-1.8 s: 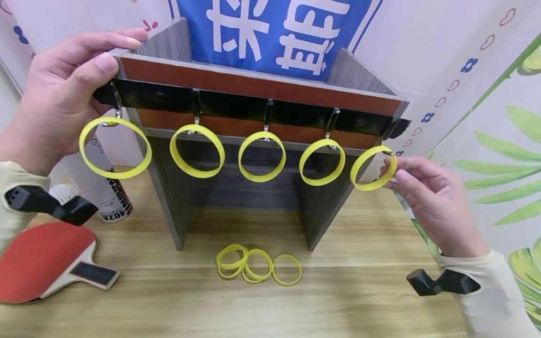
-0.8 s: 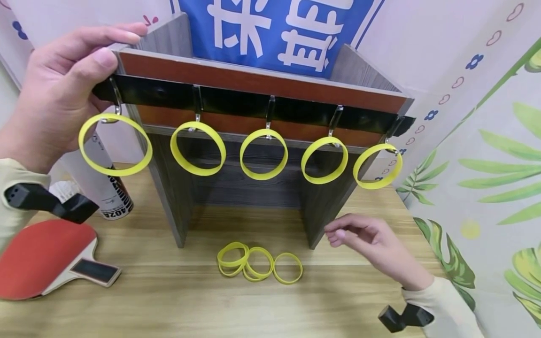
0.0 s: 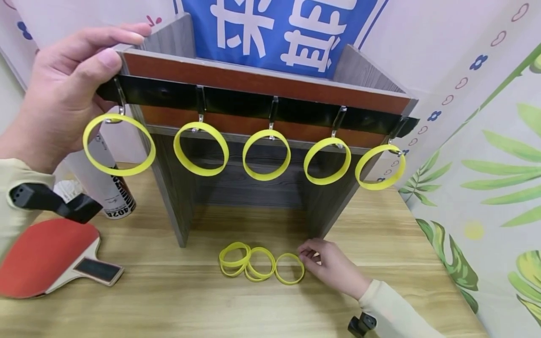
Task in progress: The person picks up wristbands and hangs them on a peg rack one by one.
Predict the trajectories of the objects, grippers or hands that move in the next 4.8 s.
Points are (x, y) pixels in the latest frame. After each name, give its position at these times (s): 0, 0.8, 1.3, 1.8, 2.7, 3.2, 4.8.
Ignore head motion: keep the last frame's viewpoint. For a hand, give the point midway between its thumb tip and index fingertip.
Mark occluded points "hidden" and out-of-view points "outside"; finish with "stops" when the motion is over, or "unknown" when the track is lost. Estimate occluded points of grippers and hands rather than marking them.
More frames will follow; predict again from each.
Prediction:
yellow wristband: (289, 269) (290, 269) (290, 270) (289, 269) (264, 268) (208, 269) (113, 147)
right hand: (293, 257) (291, 262) (291, 263) (292, 261) (268, 257) (219, 253) (144, 156)

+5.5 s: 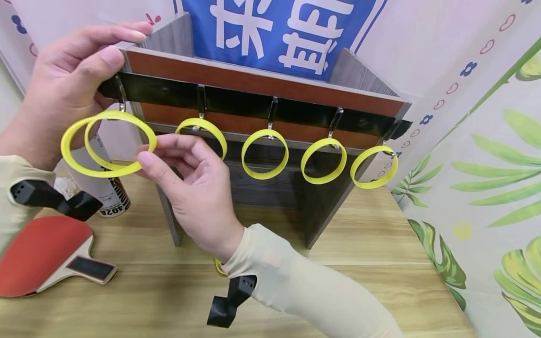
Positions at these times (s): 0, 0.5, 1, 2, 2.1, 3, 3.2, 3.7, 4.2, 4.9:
right hand: (141, 154) (140, 152) (140, 164) (173, 215) (182, 224) (236, 243) (236, 245) (232, 244) stops

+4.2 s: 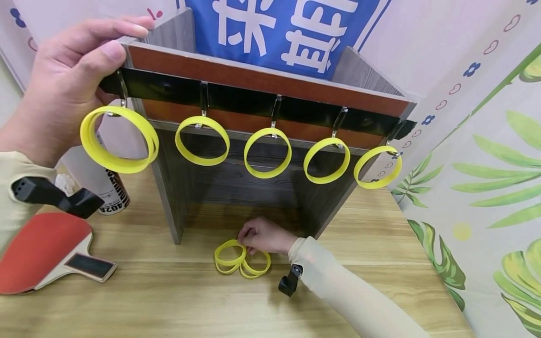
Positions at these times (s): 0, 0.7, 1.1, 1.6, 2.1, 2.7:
yellow wristband: (230, 253) (228, 254) (229, 253) (228, 251) (222, 247) (203, 248)
right hand: (232, 243) (230, 242) (231, 241) (231, 237) (227, 235) (214, 232)

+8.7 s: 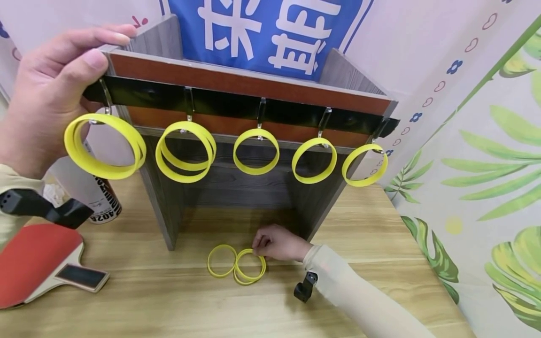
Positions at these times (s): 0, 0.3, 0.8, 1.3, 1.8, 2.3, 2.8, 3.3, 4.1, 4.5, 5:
yellow wristband: (250, 265) (250, 265) (250, 263) (248, 261) (239, 257) (231, 248) (234, 233) (249, 195) (255, 161) (252, 157) (250, 157)
right hand: (247, 252) (248, 252) (248, 250) (247, 247) (241, 242) (237, 231) (246, 216) (266, 187) (273, 162) (269, 161) (262, 168)

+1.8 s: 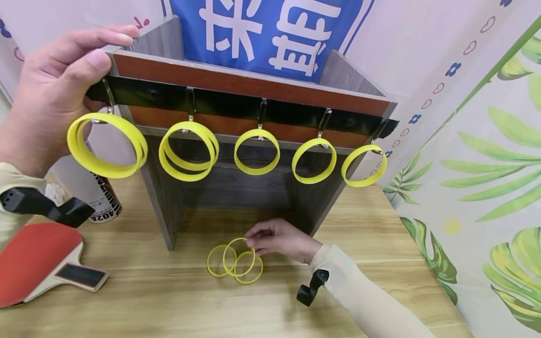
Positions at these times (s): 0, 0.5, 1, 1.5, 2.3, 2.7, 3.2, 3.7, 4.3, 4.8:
yellow wristband: (239, 257) (231, 248) (234, 232) (250, 195) (255, 161) (253, 157) (251, 157) (254, 157) stops
right hand: (241, 241) (237, 231) (246, 216) (266, 187) (274, 162) (269, 161) (262, 168) (264, 174) (256, 206) (242, 239)

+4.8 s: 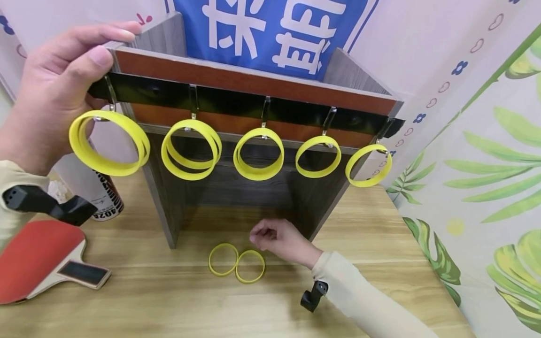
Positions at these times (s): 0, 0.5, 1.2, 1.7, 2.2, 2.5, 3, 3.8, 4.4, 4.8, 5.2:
yellow wristband: (250, 267) (250, 267) (251, 266) (249, 269) (247, 271) (249, 268) (253, 255) (288, 206) (328, 162) (327, 160) (320, 161)
right hand: (244, 239) (247, 253) (249, 254) (247, 255) (247, 256) (250, 253) (258, 239) (304, 194) (336, 164) (335, 162) (328, 166)

